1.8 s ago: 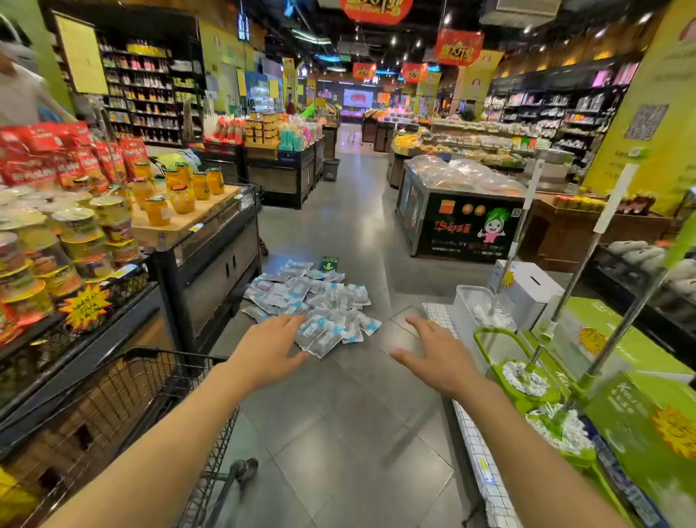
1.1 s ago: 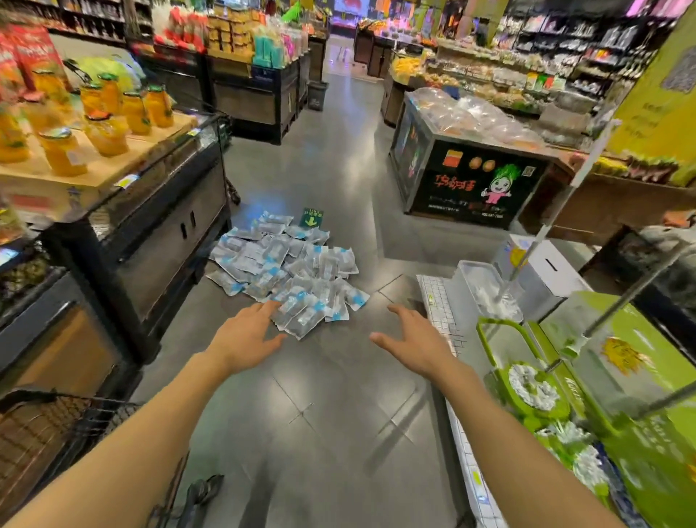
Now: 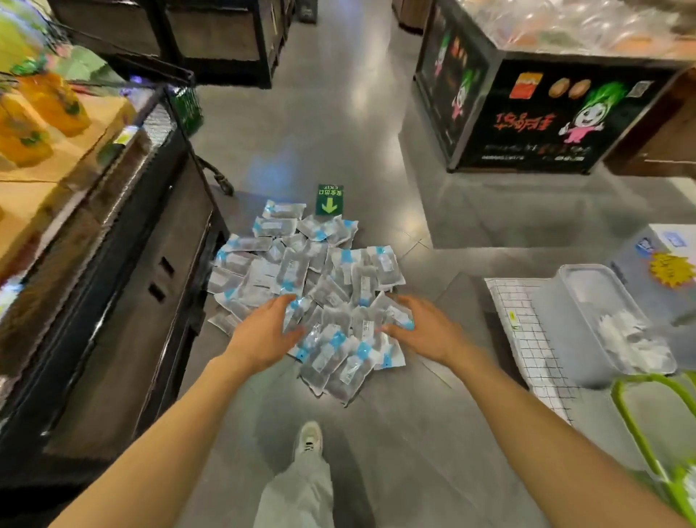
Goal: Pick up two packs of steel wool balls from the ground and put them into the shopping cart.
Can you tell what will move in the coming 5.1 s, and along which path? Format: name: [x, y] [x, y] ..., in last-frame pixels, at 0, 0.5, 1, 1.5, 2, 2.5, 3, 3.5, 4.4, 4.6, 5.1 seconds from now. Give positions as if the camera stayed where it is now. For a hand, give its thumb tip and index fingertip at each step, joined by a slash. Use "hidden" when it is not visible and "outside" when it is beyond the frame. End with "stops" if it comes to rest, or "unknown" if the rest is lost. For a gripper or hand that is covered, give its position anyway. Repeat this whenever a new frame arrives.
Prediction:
steel wool pack with blue stripe: [323, 359] [323, 359] [323, 359] [323, 359] [323, 361] [321, 367] [311, 338] [271, 279] outside outside hidden
steel wool pack with blue stripe: [353, 370] [353, 370] [353, 370] [353, 370] [349, 371] [349, 367] [354, 344] [345, 270] outside outside hidden
left hand: [304, 325]/[292, 294] [302, 299]/[297, 284] [321, 344]/[316, 331] [322, 359]/[313, 347] [324, 361]/[312, 355] [322, 371]/[321, 366] [314, 343]/[312, 340] [277, 280]/[273, 277] outside outside unknown
right hand: [378, 326]/[393, 296] [354, 303]/[371, 293] [354, 353]/[366, 340] [357, 359]/[366, 357] [345, 373]/[348, 371] [345, 369]/[348, 365] [352, 346]/[354, 341] [344, 273]/[346, 266] outside outside unknown

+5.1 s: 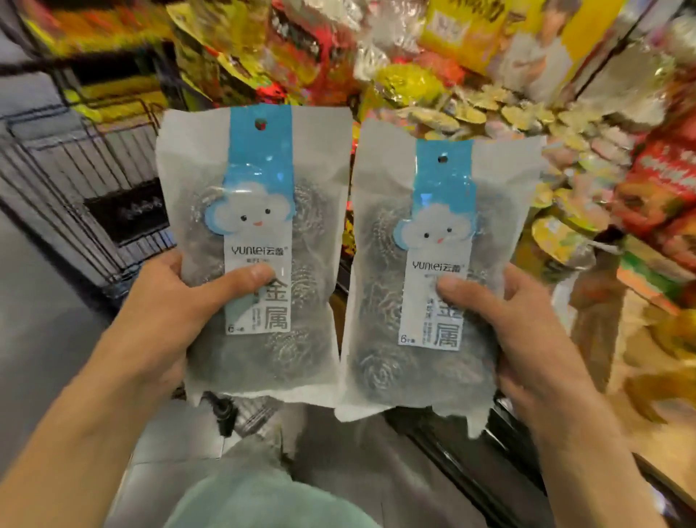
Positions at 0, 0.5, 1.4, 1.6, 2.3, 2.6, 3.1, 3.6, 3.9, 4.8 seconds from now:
steel wool pack with blue stripe: [259, 259] [141, 176] [176, 288] [190, 315] [202, 342] [203, 345] [203, 345] hidden hidden hidden
steel wool pack with blue stripe: [435, 274] [256, 161] [224, 262] [235, 290] [248, 311] [251, 312] [251, 312] hidden hidden hidden
left hand: [272, 292]/[260, 256] [150, 181]/[143, 182] [179, 279]/[168, 293] [196, 308]/[185, 315] [203, 342]/[180, 350] [191, 305]/[173, 300] [207, 238]/[194, 209] [382, 283]/[387, 246] [555, 527]/[570, 447] outside
right hand: [445, 288]/[436, 266] [264, 169]/[264, 161] [224, 267]/[223, 257] [234, 291]/[238, 284] [251, 309]/[261, 298] [249, 289]/[245, 277] [246, 236]/[248, 204] [406, 309]/[451, 279] outside unknown

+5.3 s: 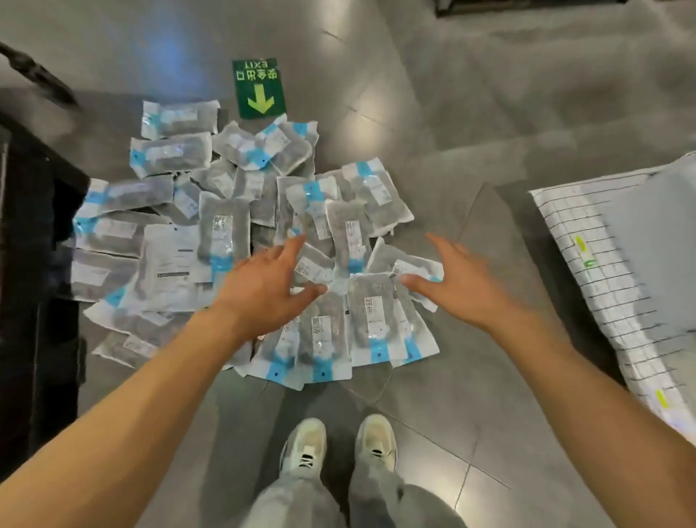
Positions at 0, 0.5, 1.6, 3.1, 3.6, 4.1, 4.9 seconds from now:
left hand: [325, 282]/[301, 228] [318, 307]/[303, 279] [325, 326]/[320, 316] unknown
right hand: [399, 275]/[426, 230] [368, 303]/[385, 276] [364, 314]/[371, 301] unknown

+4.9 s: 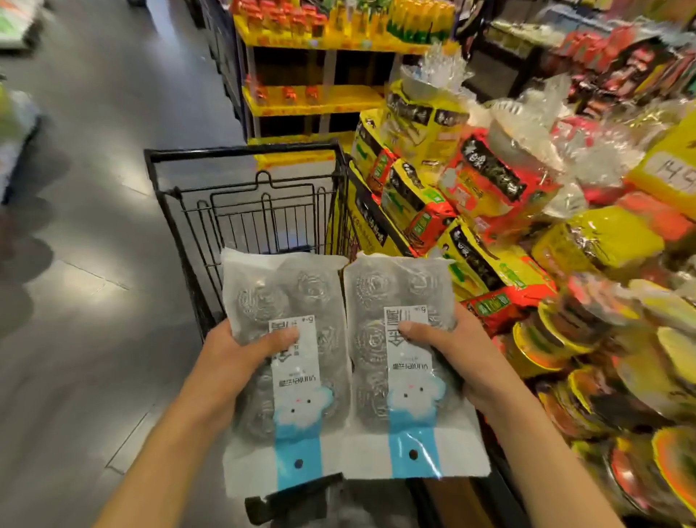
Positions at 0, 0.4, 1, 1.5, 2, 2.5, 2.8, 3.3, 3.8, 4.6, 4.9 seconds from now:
steel wool pack with blue stripe: [289, 370] [286, 311] [273, 334] [276, 338] [276, 341] [281, 341] [281, 343] [281, 343] hidden hidden hidden
steel wool pack with blue stripe: [409, 365] [359, 298] [320, 323] [320, 328] [321, 330] [319, 334] [321, 332] [321, 332] hidden hidden hidden
left hand: [299, 335]/[290, 317] [287, 292]/[279, 285] [275, 324]/[270, 319] [280, 330]/[274, 327] [280, 330]/[264, 327] [280, 332]/[254, 324] [280, 322]/[267, 306] [306, 288]/[293, 256] [463, 343]/[458, 298] unknown
right hand: [402, 332]/[408, 306] [349, 281]/[357, 266] [310, 313]/[319, 304] [309, 322]/[320, 312] [313, 320]/[327, 311] [317, 328]/[323, 311] [316, 320]/[322, 302] [358, 281]/[365, 252] [510, 374]/[547, 339] unknown

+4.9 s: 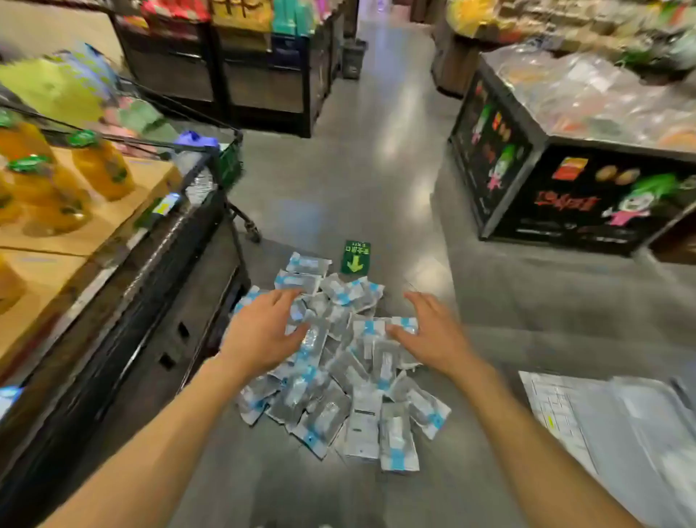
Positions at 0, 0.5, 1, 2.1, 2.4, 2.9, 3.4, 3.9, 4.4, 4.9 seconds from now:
steel wool pack with white printed back: [363, 422] [363, 422] [363, 422] [365, 423] [365, 422] [368, 410] [376, 376] [380, 232] [291, 172] [125, 371]
steel wool pack with blue stripe: [397, 438] [397, 438] [397, 438] [397, 440] [394, 438] [400, 431] [414, 405] [471, 273] [432, 173] [281, 233]
left hand: [308, 323]/[298, 289] [365, 310]/[357, 290] [372, 381]/[368, 367] [368, 415]/[360, 407] [370, 415]/[370, 409] [373, 402]/[372, 394] [381, 369]/[380, 361] [387, 219]/[386, 207] [298, 143]/[288, 127] [103, 327]/[54, 314]
right hand: [385, 325]/[404, 295] [422, 342]/[444, 326] [399, 401]/[415, 393] [389, 424]/[404, 420] [387, 422]/[397, 420] [396, 415]/[403, 411] [416, 389]/[421, 386] [471, 246]/[483, 239] [432, 132]/[440, 119] [252, 197]/[245, 185]

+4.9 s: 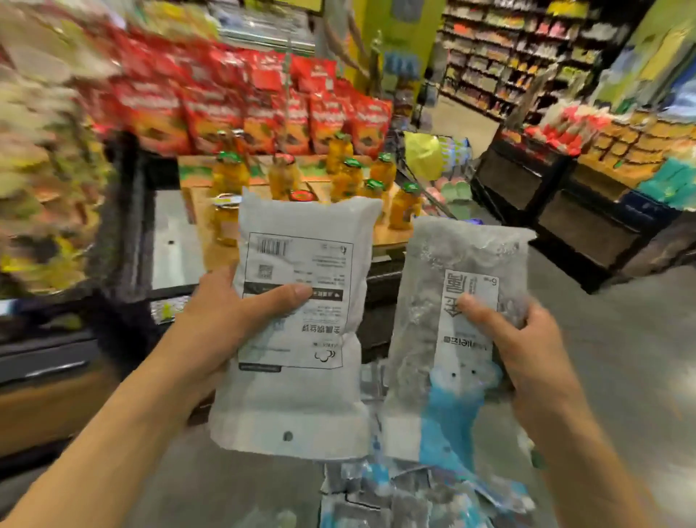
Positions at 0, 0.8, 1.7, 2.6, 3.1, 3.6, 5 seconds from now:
steel wool pack with white printed back: [296, 324] hidden outside outside outside outside hidden
steel wool pack with blue stripe: [459, 346] outside outside outside outside outside hidden
right hand: [462, 303]/[468, 291] outside outside outside outside outside [303, 334]/[371, 306]

